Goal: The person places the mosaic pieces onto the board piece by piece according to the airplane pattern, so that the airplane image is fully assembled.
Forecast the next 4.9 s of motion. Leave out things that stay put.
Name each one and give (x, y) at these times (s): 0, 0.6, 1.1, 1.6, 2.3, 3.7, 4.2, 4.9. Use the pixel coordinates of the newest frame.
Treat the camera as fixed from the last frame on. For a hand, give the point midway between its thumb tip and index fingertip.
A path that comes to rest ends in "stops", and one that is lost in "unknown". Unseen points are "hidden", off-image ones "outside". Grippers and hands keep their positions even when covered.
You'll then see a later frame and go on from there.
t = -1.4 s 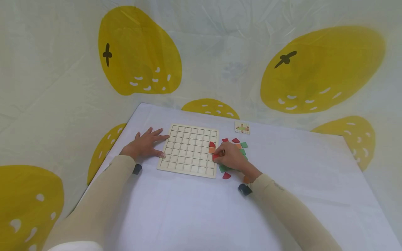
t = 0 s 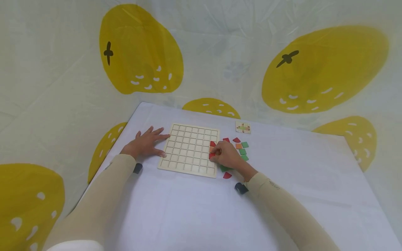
right hand: (213, 157) (213, 157) (221, 154) (234, 152) (244, 147) (245, 148) (242, 149) (238, 150)

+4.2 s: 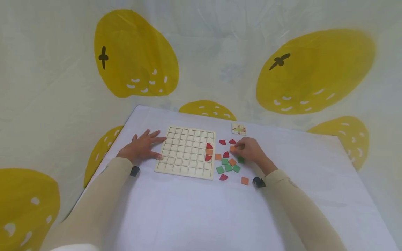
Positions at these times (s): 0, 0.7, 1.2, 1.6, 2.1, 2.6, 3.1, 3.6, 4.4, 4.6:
orange square tile: (233, 149) (230, 150) (226, 152) (223, 153) (221, 154) (219, 155) (216, 156) (213, 158) (208, 158) (207, 158)
right hand: (237, 150) (234, 152) (229, 153) (227, 155) (225, 155) (223, 156) (219, 158) (216, 159) (211, 160) (210, 160)

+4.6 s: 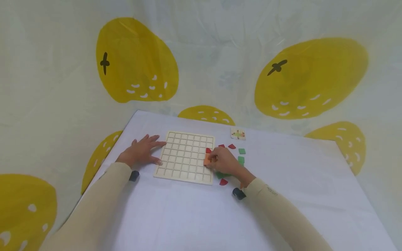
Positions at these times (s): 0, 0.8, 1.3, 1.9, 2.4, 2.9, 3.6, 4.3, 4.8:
orange square tile: hidden hidden hidden hidden hidden (217, 161) (217, 161) (214, 159) (210, 157)
right hand: (210, 164) (207, 164) (205, 165) (204, 165) (209, 160) (219, 159) (222, 162) (218, 160) (214, 160)

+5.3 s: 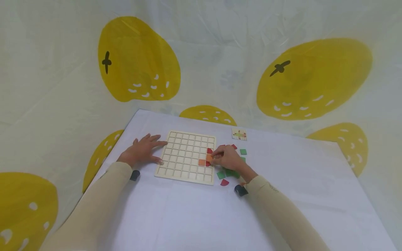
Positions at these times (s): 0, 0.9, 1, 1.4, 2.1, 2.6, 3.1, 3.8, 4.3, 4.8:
right hand: (213, 160) (211, 160) (211, 160) (210, 159) (208, 158) (207, 157) (207, 156) (206, 156) (210, 156) (223, 160)

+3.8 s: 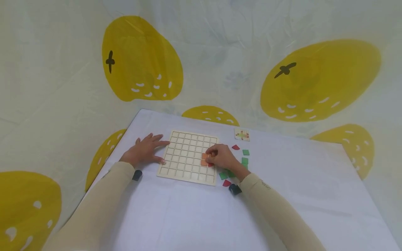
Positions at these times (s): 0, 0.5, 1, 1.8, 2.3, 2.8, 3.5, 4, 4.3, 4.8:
green square tile: (223, 175) (223, 175) (223, 175) (223, 175) (221, 174) (218, 170) (210, 165) (207, 162) (205, 162) (203, 160)
right hand: (208, 157) (212, 157) (225, 161) (226, 175) (225, 175) (222, 171) (214, 165) (211, 164) (209, 163) (207, 162)

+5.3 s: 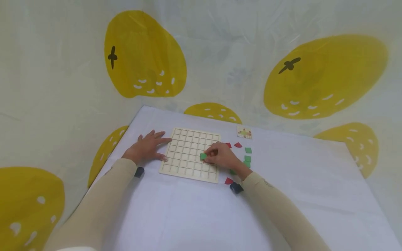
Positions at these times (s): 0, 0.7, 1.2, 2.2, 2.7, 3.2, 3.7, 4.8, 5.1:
right hand: (208, 157) (207, 156) (206, 155) (204, 153) (205, 153) (208, 153) (224, 156) (235, 163) (234, 163)

